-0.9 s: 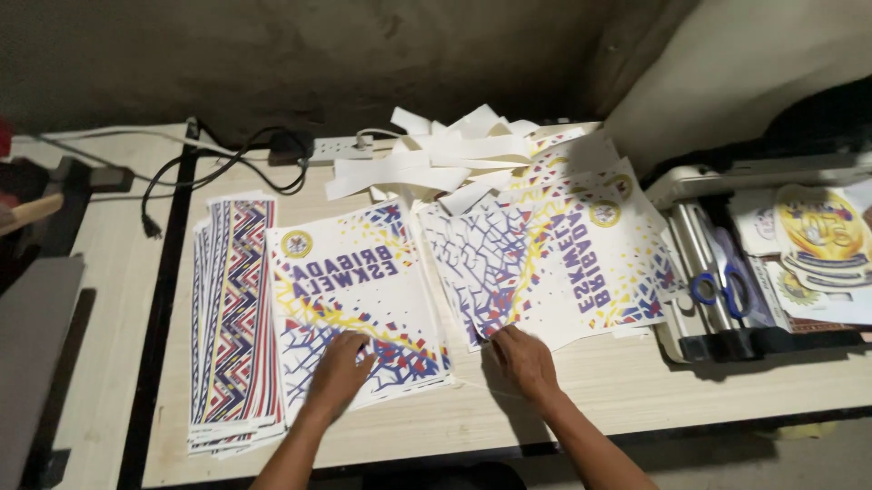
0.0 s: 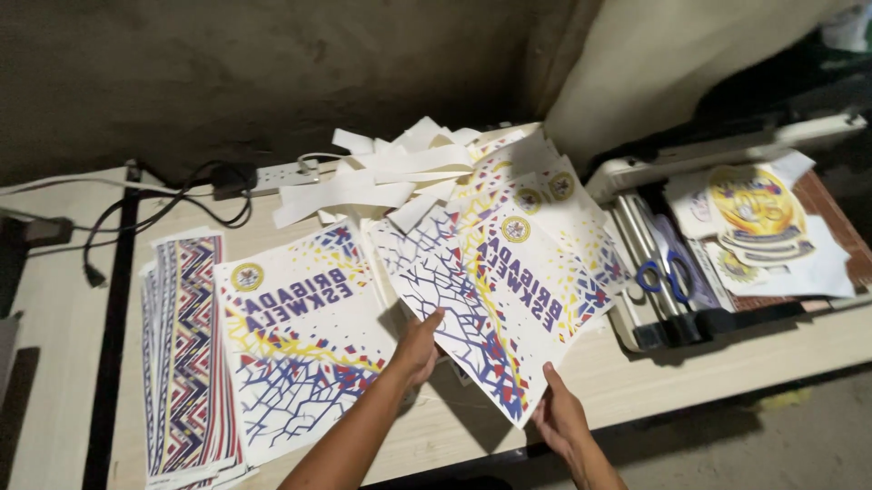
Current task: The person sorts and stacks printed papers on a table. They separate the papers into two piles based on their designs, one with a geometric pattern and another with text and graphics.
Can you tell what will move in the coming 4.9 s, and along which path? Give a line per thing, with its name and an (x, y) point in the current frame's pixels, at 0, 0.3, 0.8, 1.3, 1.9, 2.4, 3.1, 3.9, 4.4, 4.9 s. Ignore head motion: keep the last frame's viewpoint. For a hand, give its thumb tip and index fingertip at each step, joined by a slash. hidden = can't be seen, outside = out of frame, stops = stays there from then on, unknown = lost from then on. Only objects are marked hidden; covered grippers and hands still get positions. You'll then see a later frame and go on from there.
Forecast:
Brigada Eskwela printed sheet: (493, 289) (458, 308) (358, 331) (299, 326) (299, 338) (299, 338) (299, 338) (299, 338) (299, 338) hidden
Brigada Eskwela printed sheet: hidden (525, 252) (525, 252) (525, 252) (525, 252) (509, 267) (491, 290) (468, 321) (391, 325) (311, 327)
left hand: (440, 310)/(449, 309) (405, 349)/(406, 344) (287, 410)/(289, 394) (290, 416)/(275, 384) (310, 418)/(304, 385) (319, 407)/(308, 385) (432, 315)/(438, 314) (421, 378)/(419, 370) (337, 414)/(340, 398) (241, 424)/(224, 401)
right hand: (548, 369)/(532, 373) (521, 339)/(517, 330) (425, 318)/(420, 309) (360, 302)/(366, 299) (436, 333)/(440, 322) (441, 362)/(434, 351) (540, 395)/(540, 380) (541, 359)/(538, 351) (463, 345)/(463, 331) (367, 320)/(365, 311)

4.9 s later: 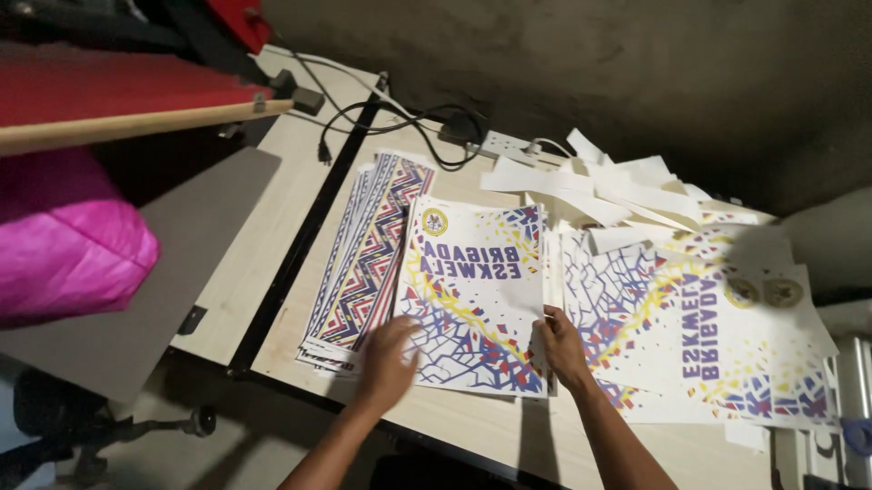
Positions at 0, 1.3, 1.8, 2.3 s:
Brigada Eskwela printed sheet: (677, 327) (677, 327) (663, 333) (656, 341)
left hand: (416, 348)/(414, 322) (455, 375)/(462, 344) (452, 372)/(458, 344) (481, 363)/(480, 342)
right hand: (541, 321)/(537, 312) (581, 382)/(584, 364) (595, 378)/(597, 363) (620, 411)/(623, 400)

